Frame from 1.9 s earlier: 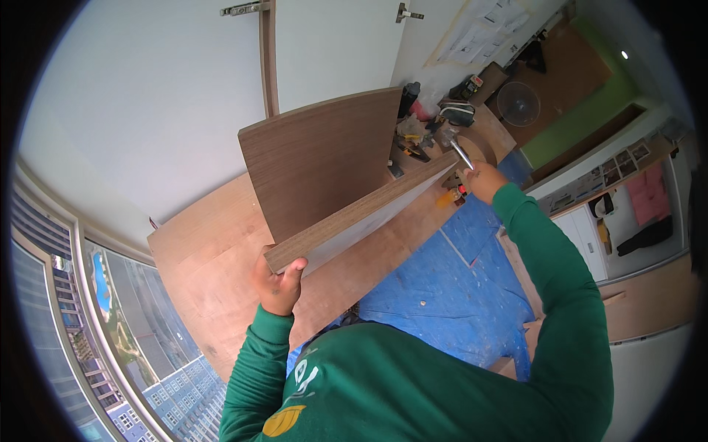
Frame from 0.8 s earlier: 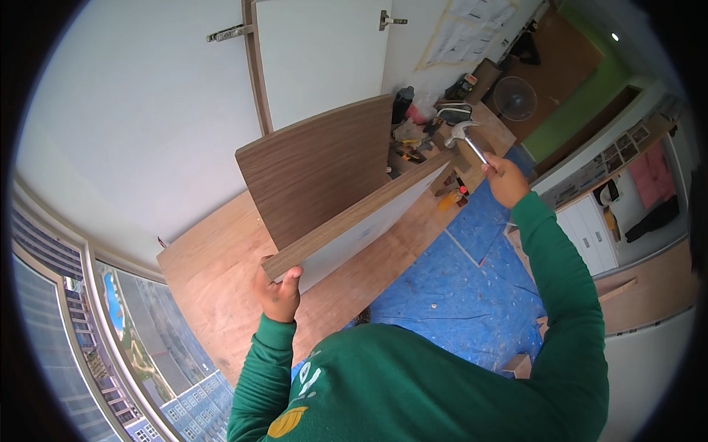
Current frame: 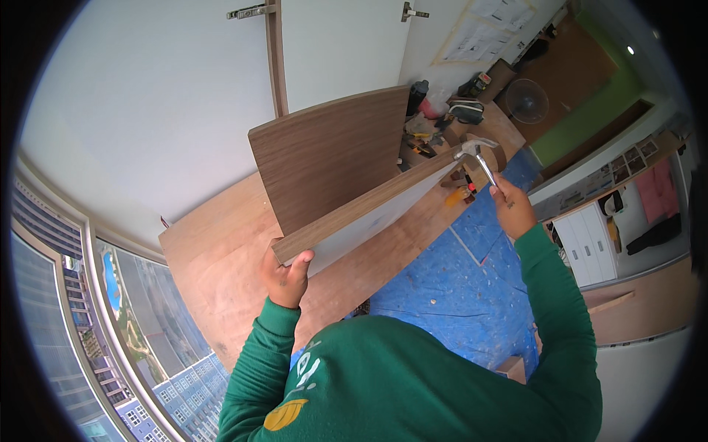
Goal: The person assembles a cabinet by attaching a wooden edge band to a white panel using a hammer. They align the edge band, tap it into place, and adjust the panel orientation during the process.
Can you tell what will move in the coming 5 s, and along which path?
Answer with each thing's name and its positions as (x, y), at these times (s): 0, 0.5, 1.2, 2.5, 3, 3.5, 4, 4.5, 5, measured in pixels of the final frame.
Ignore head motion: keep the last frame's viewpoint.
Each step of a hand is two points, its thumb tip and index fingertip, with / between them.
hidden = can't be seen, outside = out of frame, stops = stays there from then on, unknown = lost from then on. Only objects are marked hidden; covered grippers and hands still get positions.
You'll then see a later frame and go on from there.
claw hammer with green grip: (487, 170) (469, 164) (308, 240) (410, 207) (409, 207) (471, 170) (335, 270) (369, 241) (366, 251)
white cabinet panel with wood edge band: (371, 213) (368, 214) (368, 207) (365, 219) (370, 228) (378, 228) (380, 235) (368, 244) (375, 235)
left hand: (312, 249)/(296, 245) (316, 246)/(296, 230) (322, 242)/(301, 230) (330, 253)/(314, 244) (328, 265)/(315, 255) (332, 273)/(320, 264) (337, 281)/(325, 261) stops
right hand: (495, 185)/(495, 172) (469, 172)/(467, 185) (316, 260)/(329, 274) (402, 222)/(407, 240) (407, 227)/(416, 241) (469, 180)/(470, 193) (362, 300)/(376, 304) (389, 267)/(411, 276) (385, 277)/(406, 285)

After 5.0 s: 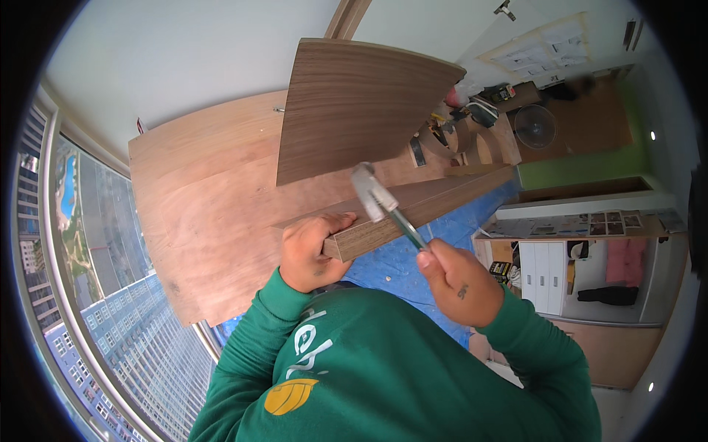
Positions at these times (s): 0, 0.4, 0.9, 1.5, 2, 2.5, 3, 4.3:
claw hammer with green grip: (403, 223) (469, 198) (513, 178) (515, 180) (455, 200) (426, 219) (371, 243) (453, 256)
white cabinet panel with wood edge band: (415, 208) (413, 211) (410, 208) (409, 208) (406, 212) (397, 217) (400, 222) (381, 216)
left hand: (350, 242)/(343, 225) (357, 251)/(340, 231) (358, 248)/(337, 235) (356, 248)/(335, 232) (350, 254)/(338, 238) (357, 257)/(348, 237) (354, 260)/(355, 237) (360, 240)/(351, 216)
right hand: (421, 259)/(435, 272) (475, 223)/(478, 242) (512, 188)/(513, 207) (518, 186)/(515, 204) (466, 225)/(464, 251) (436, 248)/(434, 279) (384, 276)/(392, 302) (452, 299)/(450, 318)

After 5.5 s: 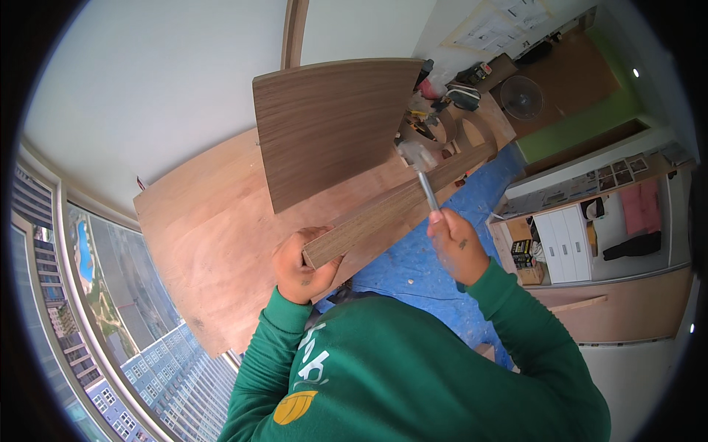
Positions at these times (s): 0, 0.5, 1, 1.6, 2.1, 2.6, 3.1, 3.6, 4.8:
claw hammer with green grip: (428, 191) (476, 166) (502, 161) (436, 185) (434, 187) (328, 253) (413, 200) (454, 177) (417, 196)
white cabinet panel with wood edge band: (387, 210) (389, 212) (396, 209) (391, 209) (382, 204) (378, 205) (373, 208) (376, 201) (345, 204)
left hand: (343, 247)/(323, 239) (344, 257)/(321, 246) (343, 257)/(319, 247) (344, 257)/(321, 247) (345, 247)/(323, 237) (346, 251)/(328, 229) (346, 250)/(326, 236) (343, 254)/(322, 242) (232, 274)/(209, 256)
right hand: (429, 210)/(430, 233) (477, 178)/(476, 198) (505, 162)/(501, 180) (446, 200)/(458, 221) (433, 209)/(446, 227) (341, 277)/(369, 282) (416, 221)/(433, 241) (458, 194)/(467, 216) (418, 208)/(420, 210)

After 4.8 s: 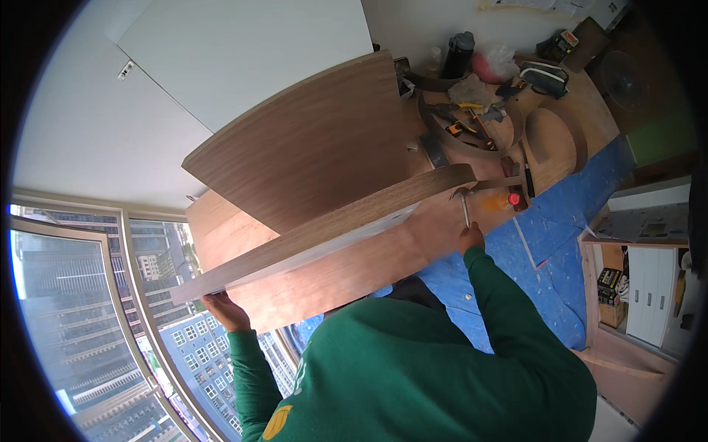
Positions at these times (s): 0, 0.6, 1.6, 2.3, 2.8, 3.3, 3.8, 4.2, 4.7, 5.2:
white cabinet panel with wood edge band: (337, 232) (329, 232) (258, 222) (317, 302) (333, 306) (322, 294) (303, 292) (305, 296) (335, 292) (347, 289)
left hand: (198, 298)/(198, 277) (216, 292)/(223, 272) (203, 284)/(204, 274) (223, 333)/(228, 321) (239, 316)/(242, 315) (242, 307)/(245, 307) (237, 311)/(243, 320) (169, 290)/(182, 288) (327, 339)/(335, 300) (312, 329)/(329, 296)
right hand: (463, 227)/(467, 229) (425, 224)/(432, 202) (405, 222)/(405, 180) (424, 233)/(414, 212) (399, 240)/(398, 228) (388, 244)/(392, 244) (376, 236)/(368, 243) (375, 232)/(368, 240) (382, 231)/(377, 244) (477, 189)/(485, 176)

